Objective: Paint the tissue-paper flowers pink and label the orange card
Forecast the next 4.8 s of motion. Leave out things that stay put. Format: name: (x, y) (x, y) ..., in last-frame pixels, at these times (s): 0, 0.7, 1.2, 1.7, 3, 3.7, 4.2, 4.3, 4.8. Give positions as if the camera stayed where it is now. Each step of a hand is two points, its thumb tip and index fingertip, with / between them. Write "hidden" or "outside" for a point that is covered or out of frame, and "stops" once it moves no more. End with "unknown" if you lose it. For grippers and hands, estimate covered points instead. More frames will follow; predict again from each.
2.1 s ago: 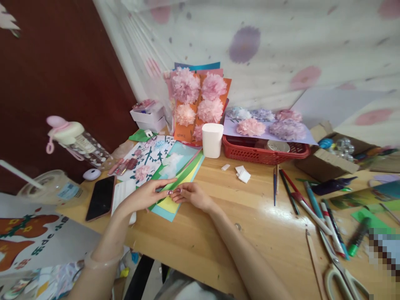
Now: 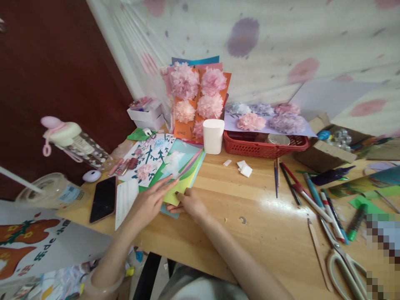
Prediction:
yellow paper sheet: (181, 187) (186, 188) (188, 235) hidden (283, 234) stops
yellow paper sheet: hidden hidden hidden (193, 243) (186, 236) (189, 188) (187, 186) (188, 186) (191, 178)
light blue paper sheet: (171, 212) (171, 228) (189, 299) (195, 299) (179, 299) (164, 219) (163, 214) (163, 217) (198, 176)
stack of colored paper: (175, 166) (168, 167) (171, 168) (172, 174) (171, 172) (168, 165) (169, 168) stops
left hand: (163, 194)/(174, 179) (167, 194)/(178, 178) (171, 195)/(179, 180) (216, 182)/(205, 154) (173, 204)/(190, 191) (168, 191)/(175, 177) (168, 191)/(176, 178) (172, 192)/(178, 179) (177, 194)/(179, 180)
right hand: (172, 193)/(171, 196) (179, 206)/(176, 211) (222, 258)/(227, 267) unknown

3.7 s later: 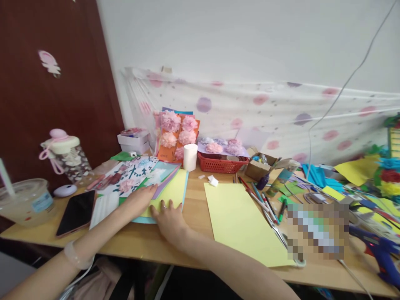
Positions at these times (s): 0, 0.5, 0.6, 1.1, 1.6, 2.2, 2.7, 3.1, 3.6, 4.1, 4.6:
yellow paper sheet: (241, 223) (241, 223) (241, 223) (241, 223) (241, 223) (240, 224) (221, 239) (215, 232) stops
light blue paper sheet: (147, 220) (146, 216) (145, 219) (178, 184) (178, 185) hidden hidden hidden hidden hidden hidden
stack of colored paper: (152, 178) (152, 180) (154, 179) (154, 179) (154, 180) (150, 188) stops
left hand: (150, 199)/(158, 187) (151, 198)/(159, 188) (154, 199)/(160, 189) (159, 201)/(161, 190) (159, 201)/(160, 192) (221, 220)/(217, 202) (212, 221)/(209, 212) (211, 220)/(209, 204) (200, 192)/(196, 180) (199, 208)/(200, 195) (202, 212)/(202, 198)
right hand: (159, 219)/(151, 208) (154, 212)/(148, 205) (155, 215)/(150, 206) (152, 205)/(151, 193) (149, 212)/(150, 201) (233, 247)/(234, 228) (224, 203)/(224, 197) (209, 179)/(206, 176) (211, 209)/(211, 197) outside (211, 240)/(203, 240)

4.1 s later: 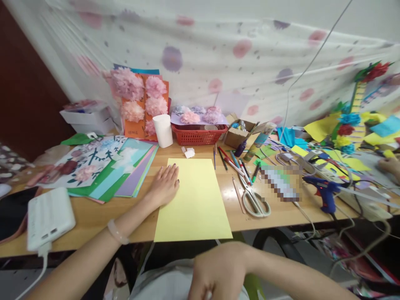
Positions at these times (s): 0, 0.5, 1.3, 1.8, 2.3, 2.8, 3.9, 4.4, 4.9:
left hand: (177, 182)/(178, 170) (181, 186)/(180, 172) (199, 222)/(193, 195) (194, 214)/(182, 190) (198, 179)/(202, 172) (211, 186)/(216, 182) (193, 178)/(198, 173) (209, 164)/(214, 166) (196, 169)/(195, 166)
right hand: (183, 295)/(170, 285) (186, 211)/(179, 212) (192, 185)/(191, 174) (192, 185)/(191, 174) (212, 190)/(193, 173) (208, 192)/(199, 190) (250, 155)/(241, 156) unknown

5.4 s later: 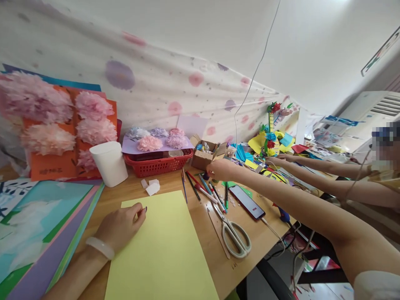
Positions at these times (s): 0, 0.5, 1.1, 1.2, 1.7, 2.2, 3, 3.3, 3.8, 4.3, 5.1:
black marker with teal cap: (218, 196) (218, 196) (217, 196) (216, 200) (188, 218) (168, 197) (168, 197) (156, 190) (163, 193) (157, 189) (205, 243)
white-handled scissors: (231, 232) (231, 232) (231, 232) (231, 232) (231, 232) (231, 232) (231, 232) (231, 232) (225, 226) (237, 223) (244, 217)
left hand: (141, 210)/(137, 221) (143, 212)/(137, 224) (142, 212)/(138, 222) (146, 211)/(142, 211) (165, 234)/(165, 244) (156, 223)/(153, 236) (157, 223)/(152, 235) (150, 216)/(147, 229) (149, 222)/(146, 233) (146, 217)/(142, 231) (180, 257)/(172, 273)

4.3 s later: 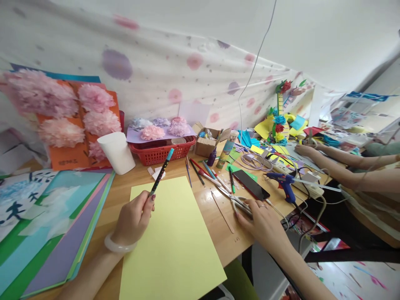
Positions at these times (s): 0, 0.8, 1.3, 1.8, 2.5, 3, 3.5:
black marker with teal cap: (161, 173) (206, 215) (201, 209) (203, 199) (224, 224) (233, 198) (228, 193)
white-handled scissors: (241, 204) (242, 191) stops
left hand: (153, 197)/(151, 209) (183, 225)/(177, 239) (182, 234)/(175, 263) unknown
right hand: (239, 212)/(242, 206) (195, 202)/(191, 210) (197, 198)/(196, 216) (202, 197)/(200, 211) (220, 213)/(224, 245) (230, 200)/(229, 208) (229, 203)/(229, 209)

